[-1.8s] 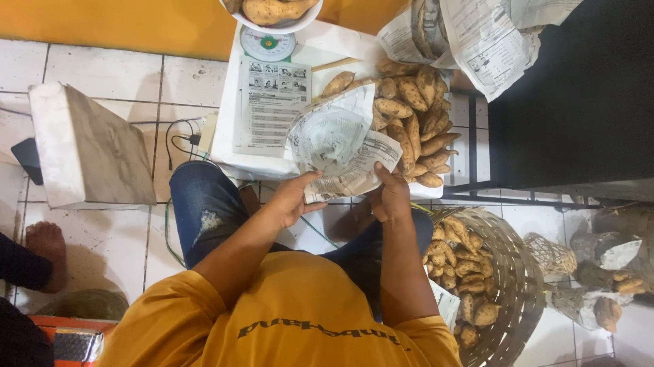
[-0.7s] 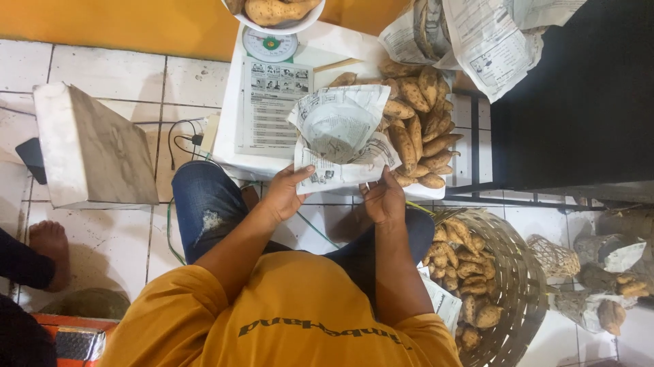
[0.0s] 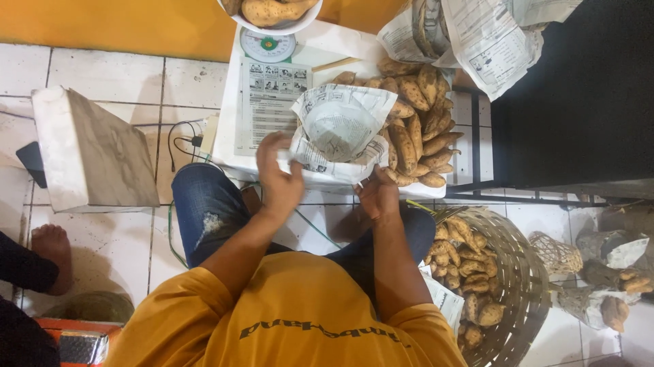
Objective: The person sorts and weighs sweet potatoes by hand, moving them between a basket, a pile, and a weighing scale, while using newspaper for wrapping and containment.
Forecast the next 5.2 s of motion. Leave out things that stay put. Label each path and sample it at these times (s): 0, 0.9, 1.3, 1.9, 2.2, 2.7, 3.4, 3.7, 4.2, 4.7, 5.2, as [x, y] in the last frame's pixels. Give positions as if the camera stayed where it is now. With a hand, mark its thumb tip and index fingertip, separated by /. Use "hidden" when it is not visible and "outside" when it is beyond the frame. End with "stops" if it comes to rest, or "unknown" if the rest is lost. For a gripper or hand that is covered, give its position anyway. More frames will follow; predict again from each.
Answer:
newspaper-lined small basket: [342, 131] [348, 131] [344, 131] [345, 150] [347, 152] [348, 146] [358, 148] [359, 149] [363, 154] stops
left hand: [295, 161]/[297, 144] [346, 178]/[344, 164] [342, 177]/[342, 176] [312, 178]/[308, 183] [303, 167]/[301, 171] [307, 172]/[304, 176] [325, 184]/[319, 191] [328, 181]/[321, 189] [332, 184]/[323, 190] [337, 164]/[343, 137] [321, 152]/[315, 122]
right hand: [379, 165]/[370, 161] [390, 159]/[372, 153] [392, 166]/[388, 164] [361, 201]/[351, 189] [353, 206]/[349, 187] [339, 203]/[336, 193] [360, 194]/[355, 188] [339, 213]/[343, 177] [324, 214]/[335, 179] [341, 201]/[337, 186] [327, 204]/[334, 190]

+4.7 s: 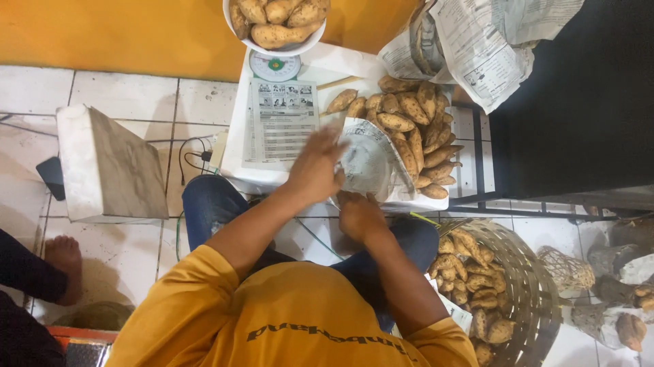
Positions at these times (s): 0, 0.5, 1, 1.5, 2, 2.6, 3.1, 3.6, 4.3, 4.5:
newspaper-lined small basket: [366, 160] [364, 162] [365, 183] [361, 187] [364, 174] [359, 155] [354, 147] stops
left hand: [339, 173]/[345, 147] [324, 162]/[318, 133] [330, 186]/[332, 161] [328, 191]/[334, 170] [331, 181]/[327, 160] [371, 256]/[399, 214] [355, 293]/[398, 256] [285, 209]/[305, 195] [349, 299]/[381, 259] [357, 298]/[388, 260]
right hand: [344, 211]/[340, 195] [330, 212]/[337, 199] [358, 179]/[359, 170] [359, 168]/[369, 170] [351, 187]/[349, 175] [335, 207]/[336, 184] [343, 198]/[350, 175] [366, 189]/[382, 170] [397, 228]/[422, 219] [400, 223]/[421, 212]

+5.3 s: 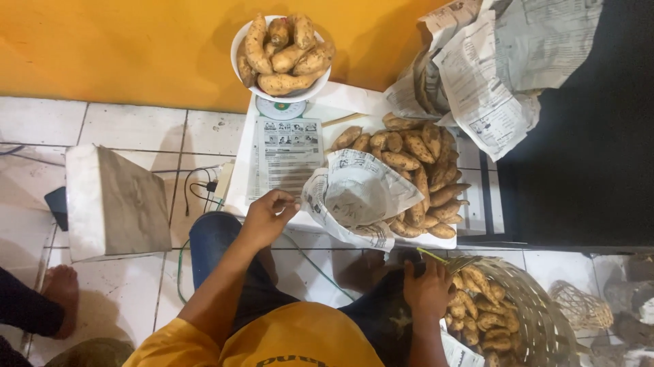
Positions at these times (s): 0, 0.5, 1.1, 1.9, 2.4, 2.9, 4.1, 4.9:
newspaper-lined small basket: [358, 196] [358, 196] [358, 196] [358, 196] [358, 196] [358, 196] [358, 196] [368, 186]
small curved sweet potato: [304, 31] [304, 31] [306, 27] [322, 11] [340, 241] [335, 263] hidden hidden
left hand: [298, 205]/[293, 203] [306, 106]/[300, 94] [315, 37]/[292, 13] [321, 27]/outside [319, 234]/[324, 232] [332, 253]/[329, 251] [236, 219]/[221, 211] [246, 170]/[233, 160]
right hand: [407, 263]/[425, 256] [409, 261]/[425, 255] [409, 263]/[419, 258] [410, 264]/[420, 259] [423, 266]/[426, 262] [345, 275]/[345, 249] [352, 188]/[356, 176] [352, 194]/[356, 188]

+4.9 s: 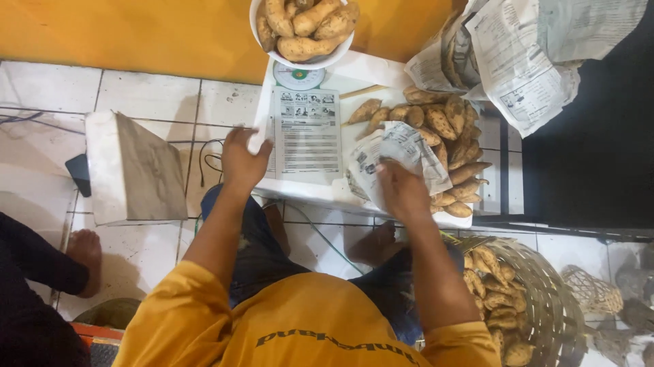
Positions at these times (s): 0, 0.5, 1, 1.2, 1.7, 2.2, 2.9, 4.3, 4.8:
newspaper-lined small basket: [393, 163] [389, 167] [386, 170] stops
long slender sweet potato: [277, 15] [277, 15] [276, 7] [277, 22] [371, 184] [415, 175] hidden [372, 162] [372, 162]
left hand: [269, 143]/[256, 132] [290, 20]/outside [282, 12]/[254, 1] [284, 34]/[253, 8] [358, 197]/[362, 174] [359, 217]/[364, 203] [358, 228]/[364, 215] [308, 3]/[297, 3] outside
right hand: [377, 170]/[381, 165] [355, 198]/[357, 183] [348, 205]/[347, 190] [345, 208]/[349, 190] [369, 201]/[379, 180] [403, 175]/[416, 168] [373, 172]/[372, 164] [372, 225]/[358, 207] [372, 225]/[359, 208]

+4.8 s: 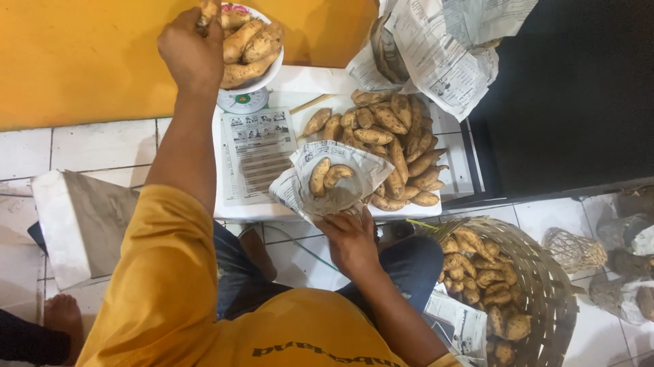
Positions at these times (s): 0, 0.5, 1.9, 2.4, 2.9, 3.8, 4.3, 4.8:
short brown sweet potato: [209, 11] [329, 187] [297, 196] stops
thick mottled sweet potato: [264, 43] [264, 43] [270, 35] [326, 171] [330, 216] [337, 216] stops
left hand: [214, 24]/[207, 27] [329, 194]/[322, 193] [266, 56]/[267, 35] [314, 186]/[312, 168] [321, 231]/[313, 200] [320, 191]/[317, 189] [317, 184]/[311, 184] [316, 178]/[312, 176]
right hand: [334, 235]/[318, 222] [330, 234]/[318, 227] [336, 237]/[316, 223] [321, 235]/[318, 222] [325, 224]/[334, 211] [328, 228]/[343, 206] stops

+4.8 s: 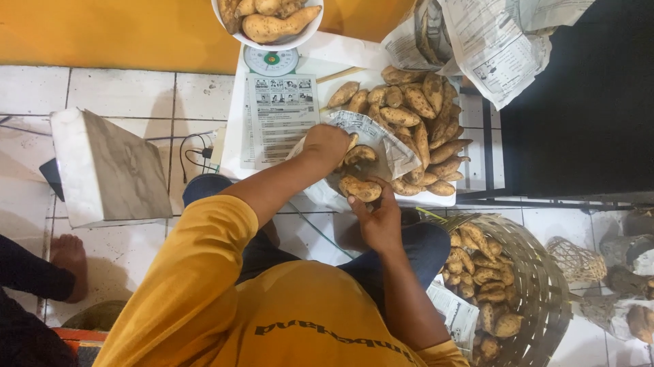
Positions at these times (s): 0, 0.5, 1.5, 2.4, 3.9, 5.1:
newspaper-lined small basket: [363, 158] [364, 158] [363, 159] [359, 164] [348, 158] [357, 160]
thick mottled sweet potato: [360, 188] [359, 190] [358, 194] [331, 175] [326, 168] hidden
plump pale sweet potato: [274, 5] [274, 5] [274, 5] [274, 5] hidden [354, 170]
left hand: [338, 150]/[334, 148] [339, 154]/[336, 151] [329, 173]/[313, 135] [321, 186]/[311, 162] [275, 22]/[273, 14] [358, 164]/[367, 147]
right hand: [352, 197]/[369, 178] [348, 199]/[366, 178] [349, 203]/[366, 181] [331, 188]/[328, 165] [343, 212]/[325, 192] [338, 210]/[329, 196]

